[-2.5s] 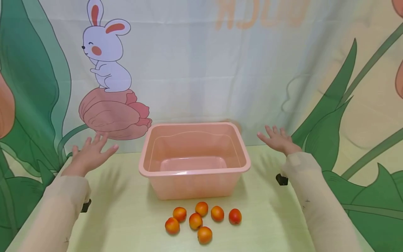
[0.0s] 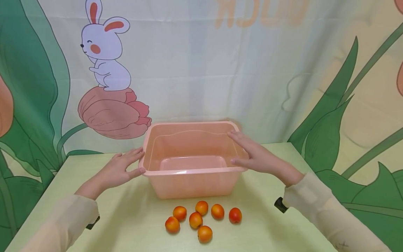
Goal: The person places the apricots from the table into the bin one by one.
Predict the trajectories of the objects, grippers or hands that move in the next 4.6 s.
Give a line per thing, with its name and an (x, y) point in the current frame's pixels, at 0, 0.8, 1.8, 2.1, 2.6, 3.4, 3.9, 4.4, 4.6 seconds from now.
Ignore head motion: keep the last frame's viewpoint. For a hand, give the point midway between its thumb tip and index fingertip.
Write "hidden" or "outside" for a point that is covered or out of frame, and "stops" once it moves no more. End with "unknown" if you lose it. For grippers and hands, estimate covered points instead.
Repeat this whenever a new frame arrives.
orange-red apricot: (218, 211) (218, 211) (218, 211) (218, 211) (217, 212) (217, 212) (216, 208) (214, 205) (213, 203)
right hand: (227, 146) (214, 173) (210, 200) (211, 201) (212, 203) (213, 207) (212, 203) (210, 200) (209, 199)

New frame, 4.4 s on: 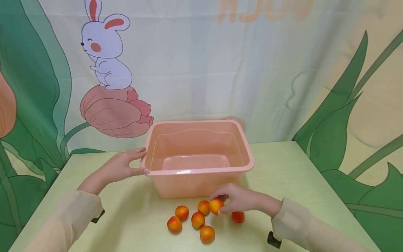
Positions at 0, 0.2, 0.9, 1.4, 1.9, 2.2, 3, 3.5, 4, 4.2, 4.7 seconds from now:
orange-red apricot: (217, 206) (215, 204) (206, 184) (203, 169) (200, 152) (199, 142) (199, 130) (202, 129) (201, 131) (200, 134) (197, 143)
right hand: (212, 200) (211, 199) (204, 182) (201, 167) (199, 152) (198, 143) (197, 130) (199, 130) (199, 131) (198, 134) (196, 143)

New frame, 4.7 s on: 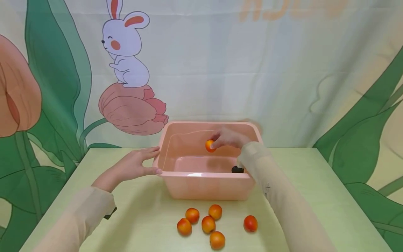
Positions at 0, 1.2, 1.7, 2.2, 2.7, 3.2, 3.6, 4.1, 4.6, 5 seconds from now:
orange-red apricot: (211, 146) (211, 160) (212, 164) (213, 164) (208, 169) stops
right hand: (209, 144) (208, 159) (211, 161) (211, 162) (212, 161) (209, 155) (209, 146) (208, 136) (210, 132) (213, 134)

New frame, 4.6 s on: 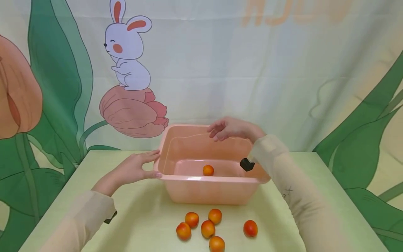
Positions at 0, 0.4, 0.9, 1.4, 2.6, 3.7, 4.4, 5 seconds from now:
right hand: (210, 135) (213, 137) (215, 147) (215, 168) (212, 209) (214, 214) (213, 213) (213, 209)

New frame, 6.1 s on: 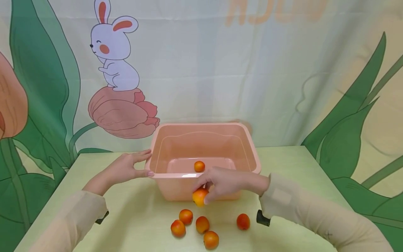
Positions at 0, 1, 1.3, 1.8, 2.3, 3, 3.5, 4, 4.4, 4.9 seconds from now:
orange-red apricot: (201, 197) (196, 163) (196, 153) (196, 142) (200, 138) (203, 137) (205, 139) (205, 145) (206, 149) (208, 157)
right hand: (198, 192) (193, 161) (195, 153) (195, 143) (197, 138) (201, 135) (203, 137) (203, 142) (204, 147) (205, 155)

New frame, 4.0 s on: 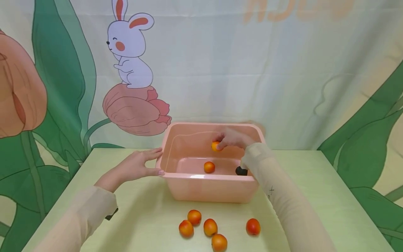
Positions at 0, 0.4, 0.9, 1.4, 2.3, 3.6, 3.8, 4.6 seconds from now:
orange-red apricot: (217, 146) (217, 150) (218, 158) (220, 161) (221, 166) (230, 170) stops
right hand: (214, 143) (215, 148) (215, 156) (216, 159) (218, 160) (216, 141) (217, 139) (225, 140)

